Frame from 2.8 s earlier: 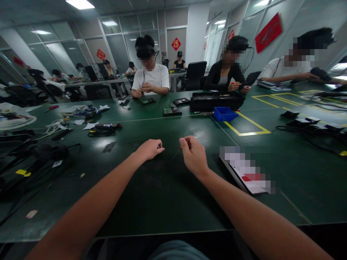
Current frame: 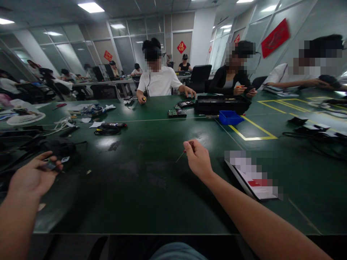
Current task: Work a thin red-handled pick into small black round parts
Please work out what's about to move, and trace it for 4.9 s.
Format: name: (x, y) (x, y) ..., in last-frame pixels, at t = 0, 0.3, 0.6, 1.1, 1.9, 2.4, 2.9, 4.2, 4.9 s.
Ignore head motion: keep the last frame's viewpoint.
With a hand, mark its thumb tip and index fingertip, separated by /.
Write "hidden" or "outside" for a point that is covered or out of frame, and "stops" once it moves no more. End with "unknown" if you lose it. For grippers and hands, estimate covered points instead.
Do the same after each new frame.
thin red-handled pick: (184, 152) (183, 152) (184, 152) (182, 156) (185, 145) (185, 147) (183, 149) (188, 145) (187, 144)
small black cylindrical part: (50, 166) (97, 151) (143, 142) (172, 151) (169, 149) stops
left hand: (53, 165)/(51, 156) (99, 147)/(100, 139) (143, 141)/(147, 133) (175, 156)/(178, 149) (172, 152)/(175, 144) stops
right hand: (185, 142)/(184, 148) (185, 141)/(185, 148) (185, 142)/(184, 147) (180, 145)/(183, 152) (191, 140)/(188, 141) (182, 143)/(190, 152) (175, 150)/(182, 152) (195, 137)/(192, 141) (192, 138)/(189, 141)

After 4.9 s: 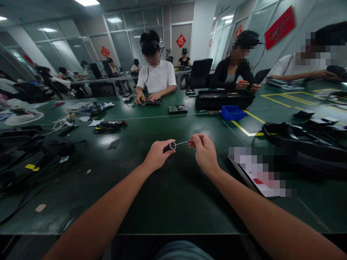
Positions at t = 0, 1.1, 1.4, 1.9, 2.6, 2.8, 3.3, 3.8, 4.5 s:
thin red-handled pick: (189, 142) (189, 141) (190, 142) (189, 142) (186, 144) (187, 142) (191, 141) (195, 136) (194, 136)
small round metal end cap: (172, 145) (173, 146) (173, 146) (173, 147) (173, 147) (172, 145) (172, 146) (185, 157) hidden
right hand: (194, 135)/(191, 138) (197, 133)/(193, 138) (197, 134)/(193, 138) (194, 136)/(190, 138) (189, 140)/(186, 143) (193, 137)/(191, 137) (198, 133)/(195, 138) (205, 131)/(200, 133) (205, 132)/(200, 133)

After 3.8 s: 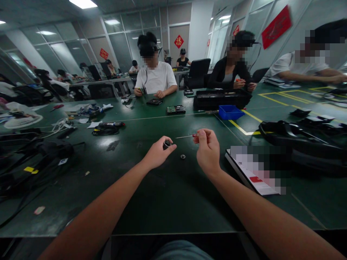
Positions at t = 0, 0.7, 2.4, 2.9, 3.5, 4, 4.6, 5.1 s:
thin red-handled pick: (191, 136) (191, 137) (187, 140) (186, 140) (187, 140) (187, 139) (188, 138) (185, 150)
small black cylindrical part: (166, 144) (169, 146) hidden hidden (34, 173) (105, 142) (170, 147) (166, 148)
small round metal end cap: (183, 157) hidden hidden hidden hidden hidden hidden (168, 148)
right hand: (201, 131)/(197, 133) (201, 132)/(196, 133) (195, 135)/(191, 136) (195, 134)/(190, 137) (194, 135)/(190, 137) (195, 134)/(191, 137) (196, 134)/(192, 135) (184, 138)/(186, 145)

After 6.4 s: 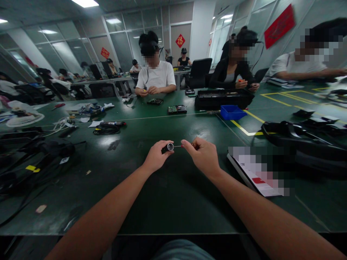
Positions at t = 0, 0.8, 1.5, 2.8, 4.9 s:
thin red-handled pick: (184, 146) (184, 146) (189, 144) (190, 138) (188, 139)
small black cylindrical part: (168, 147) (168, 148) (167, 147) (176, 161) hidden
left hand: (172, 151)/(174, 143) (173, 152)/(174, 143) (170, 150)/(173, 142) (180, 166)/(182, 162) unknown
right hand: (183, 140)/(193, 152) (187, 140)/(183, 144) (196, 134)/(193, 139) (196, 134)/(193, 135) (194, 134)/(191, 136)

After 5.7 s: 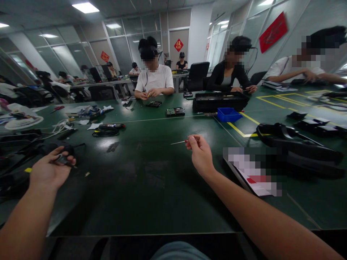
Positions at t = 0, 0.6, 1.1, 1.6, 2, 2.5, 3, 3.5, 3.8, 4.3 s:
small black cylindrical part: (61, 160) (142, 143) (167, 152) (165, 150) (166, 149) (165, 150) (164, 150) (166, 150) stops
left hand: (65, 157)/(63, 149) (142, 140)/(145, 131) (168, 158)/(173, 146) (168, 154)/(170, 145) (168, 153)/(171, 144) (169, 154)/(171, 144) (168, 154)/(171, 144) (169, 154)/(172, 145) stops
right hand: (191, 136)/(188, 139) (191, 136)/(189, 139) (189, 137)/(186, 139) (188, 138)/(185, 140) (187, 139)/(185, 141) (181, 141)/(188, 151) (180, 145)/(181, 148) (184, 143)/(183, 141) (192, 136)/(188, 140) (190, 137)/(187, 141)

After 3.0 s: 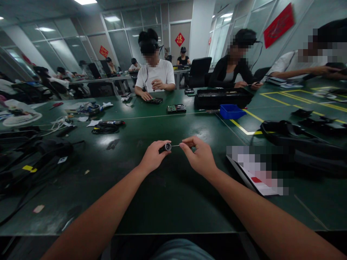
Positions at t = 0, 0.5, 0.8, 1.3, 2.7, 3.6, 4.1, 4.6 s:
thin red-handled pick: (184, 145) (185, 144) (187, 142) stops
small black cylindrical part: (165, 147) (167, 148) (169, 147) (169, 148) (170, 148) (171, 155) (161, 143) (120, 138)
small round metal end cap: (168, 147) (169, 148) (171, 147) (172, 148) (176, 152) hidden hidden hidden
left hand: (169, 151)/(172, 142) (170, 152)/(173, 143) (172, 151)/(175, 142) (173, 152)/(175, 143) (175, 153)/(176, 143) (175, 159)/(174, 155) (167, 143)/(168, 142) (122, 130)/(125, 132)
right hand: (181, 143)/(182, 146) (186, 140)/(185, 138) (194, 133)/(190, 137) stops

